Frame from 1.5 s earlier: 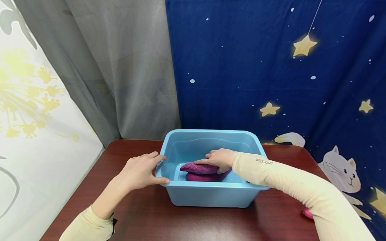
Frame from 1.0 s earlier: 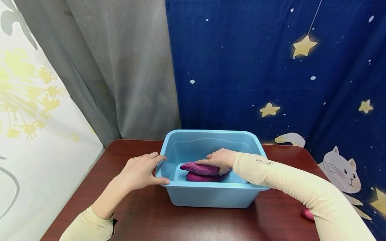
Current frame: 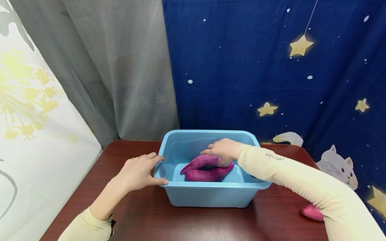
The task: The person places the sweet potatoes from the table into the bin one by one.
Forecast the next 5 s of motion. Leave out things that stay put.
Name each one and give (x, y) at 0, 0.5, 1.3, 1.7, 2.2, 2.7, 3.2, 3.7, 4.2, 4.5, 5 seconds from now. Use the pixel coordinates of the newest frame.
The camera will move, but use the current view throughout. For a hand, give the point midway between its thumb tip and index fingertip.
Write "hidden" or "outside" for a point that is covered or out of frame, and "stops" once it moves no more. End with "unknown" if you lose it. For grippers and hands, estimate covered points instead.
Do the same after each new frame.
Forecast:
right hand: (206, 160) (209, 153) (220, 145) (229, 142) (240, 140) (251, 139) (265, 140) (273, 141) (277, 144) (278, 147) (278, 151)

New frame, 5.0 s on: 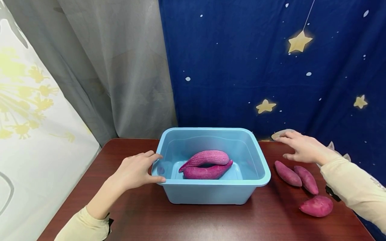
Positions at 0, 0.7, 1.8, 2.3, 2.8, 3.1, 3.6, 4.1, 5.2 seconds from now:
smooth tapered purple sweet potato: (288, 174) (288, 174) (288, 174) (287, 174) (286, 173) (286, 173) (286, 172) (285, 170) (284, 158)
right hand: (276, 148) (275, 159) (274, 169) (276, 172) (276, 173) (276, 174) (276, 173) (276, 170) (275, 158)

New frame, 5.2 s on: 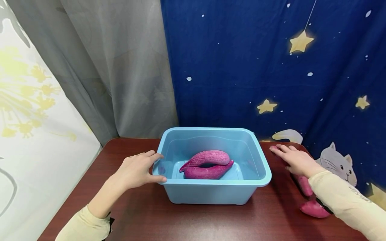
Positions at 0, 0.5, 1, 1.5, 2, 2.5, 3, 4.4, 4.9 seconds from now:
smooth tapered purple sweet potato: (285, 158) (288, 152) (291, 149) (290, 145) (287, 140) (281, 136) (270, 132) (236, 125) (224, 125)
right hand: (276, 159) (280, 153) (282, 149) (283, 145) (280, 141) (276, 137) (264, 133) (231, 126) (219, 127)

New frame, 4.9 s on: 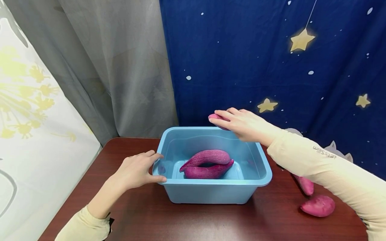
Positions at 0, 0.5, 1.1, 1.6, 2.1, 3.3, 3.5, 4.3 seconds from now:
smooth tapered purple sweet potato: (224, 125) (214, 127) (208, 132) (205, 136) (203, 143) (205, 156) (206, 156) (208, 162)
right hand: (219, 127) (209, 129) (202, 135) (197, 140) (195, 146) (197, 157) (198, 158) (198, 159)

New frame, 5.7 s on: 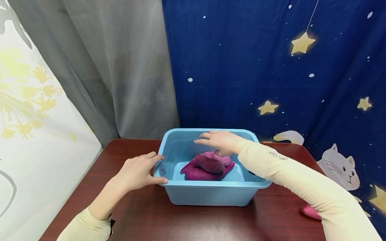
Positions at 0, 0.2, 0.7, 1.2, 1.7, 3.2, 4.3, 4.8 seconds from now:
right hand: (201, 148) (204, 145) (215, 138) (233, 134) (248, 134) (277, 144) (284, 158) (287, 163)

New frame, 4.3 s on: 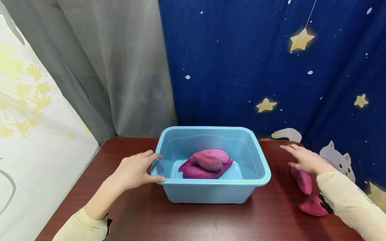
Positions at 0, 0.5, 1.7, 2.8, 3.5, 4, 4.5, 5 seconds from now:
oblong purple sweet potato: (302, 179) (302, 179) (302, 179) (302, 179) (302, 178) (302, 174) (299, 167) (295, 161)
right hand: (282, 156) (285, 161) (289, 171) (291, 175) (291, 175) (291, 170) (287, 163) (282, 160)

